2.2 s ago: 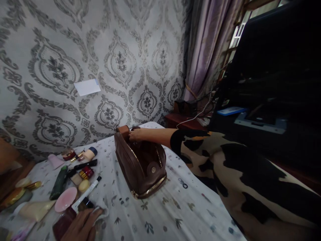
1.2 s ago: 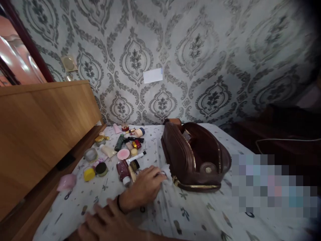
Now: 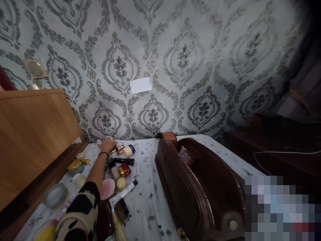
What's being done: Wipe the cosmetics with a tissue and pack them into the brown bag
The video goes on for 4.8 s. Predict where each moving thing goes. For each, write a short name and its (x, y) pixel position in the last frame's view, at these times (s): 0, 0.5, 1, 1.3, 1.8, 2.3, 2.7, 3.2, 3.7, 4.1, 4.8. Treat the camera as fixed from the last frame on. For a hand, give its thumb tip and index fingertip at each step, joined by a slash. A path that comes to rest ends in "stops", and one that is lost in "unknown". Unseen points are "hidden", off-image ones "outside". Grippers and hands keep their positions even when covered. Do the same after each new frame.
red jar with gold lid: hidden hidden (112, 146) (123, 177) (136, 216) (141, 228) (144, 207) (136, 230) (127, 234) (136, 221) (134, 210)
white tissue: (102, 141) (102, 142) (103, 144) (114, 171) (126, 213) (145, 213) (137, 220) (129, 229) (118, 220) (123, 224) outside

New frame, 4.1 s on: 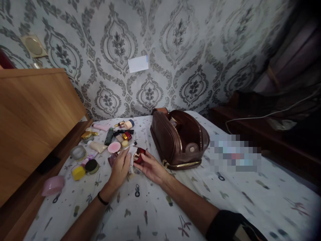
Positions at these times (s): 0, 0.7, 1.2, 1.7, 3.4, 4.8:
white tissue: (131, 158) (128, 166) (126, 153) (117, 146) (127, 155) (136, 157)
left hand: (130, 154)/(134, 151) (124, 152)/(125, 148) (122, 149)/(127, 150) (107, 142)/(117, 137) (125, 151)/(131, 151) (136, 166)/(142, 161)
right hand: (141, 155)/(140, 150) (140, 154)/(141, 149) (138, 157)/(138, 151) (140, 154)/(140, 150) (133, 162)/(138, 152) (144, 161)/(146, 159)

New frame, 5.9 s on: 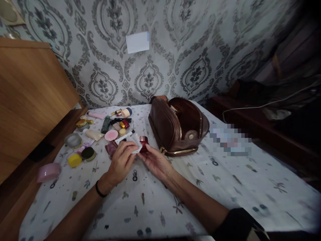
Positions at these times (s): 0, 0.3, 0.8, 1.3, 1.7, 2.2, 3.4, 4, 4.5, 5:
white tissue: (134, 143) (134, 144) (132, 146) (136, 147) (132, 145) (136, 146) (134, 148) (132, 149) (132, 151) (131, 154)
left hand: (133, 152)/(140, 148) (133, 151)/(140, 148) (131, 149)/(136, 145) (132, 151)/(140, 146) (131, 147)/(136, 142) (133, 150)/(139, 145) (134, 150)/(137, 149) (133, 149)/(135, 148) (134, 149)/(136, 148) (133, 148)/(133, 145)
right hand: (145, 145)/(144, 143) (145, 143)/(144, 142) (147, 141)/(142, 142) (145, 143)/(142, 141) (146, 142)/(141, 142) (145, 143)/(144, 142) (148, 139)/(144, 141) (147, 141)/(143, 142) (150, 138)/(145, 141) (147, 142)/(145, 143)

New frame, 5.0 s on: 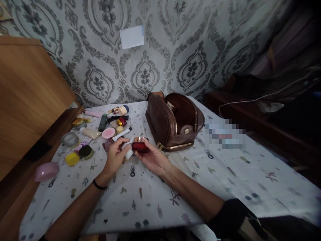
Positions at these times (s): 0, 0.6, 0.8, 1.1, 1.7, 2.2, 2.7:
red jar with gold lid: (140, 145) (145, 141) (144, 141) (138, 143) (143, 144) (142, 140) (141, 140)
white tissue: (128, 150) (134, 151) (133, 153) (130, 150) (136, 143) (132, 151) (134, 158)
left hand: (130, 144)/(130, 142) (135, 146)/(136, 143) (135, 146)/(134, 143) (130, 142)/(129, 139) (132, 150)/(139, 150) (132, 146)/(134, 143) (135, 146)/(132, 146)
right hand: (143, 138)/(141, 139) (150, 133)/(146, 135) (149, 134)/(145, 135) (142, 141)/(141, 138) (144, 136)/(139, 142) (148, 133)/(140, 139) (139, 143)/(144, 135)

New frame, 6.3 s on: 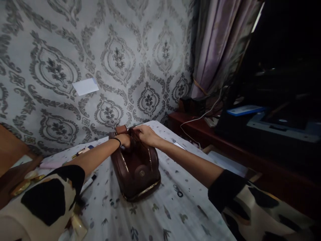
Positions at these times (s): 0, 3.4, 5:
right hand: (139, 135)/(131, 132) (130, 138)/(127, 135) (129, 138)/(128, 134)

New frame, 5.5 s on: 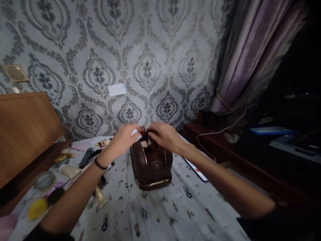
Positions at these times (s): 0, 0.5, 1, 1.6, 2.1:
white tissue: (136, 133) (122, 191) (110, 187) (96, 181) (46, 175)
left hand: (138, 134)/(141, 133) (123, 199)/(128, 199) (122, 198)/(127, 197) (94, 179)/(98, 175) (54, 174)/(50, 171)

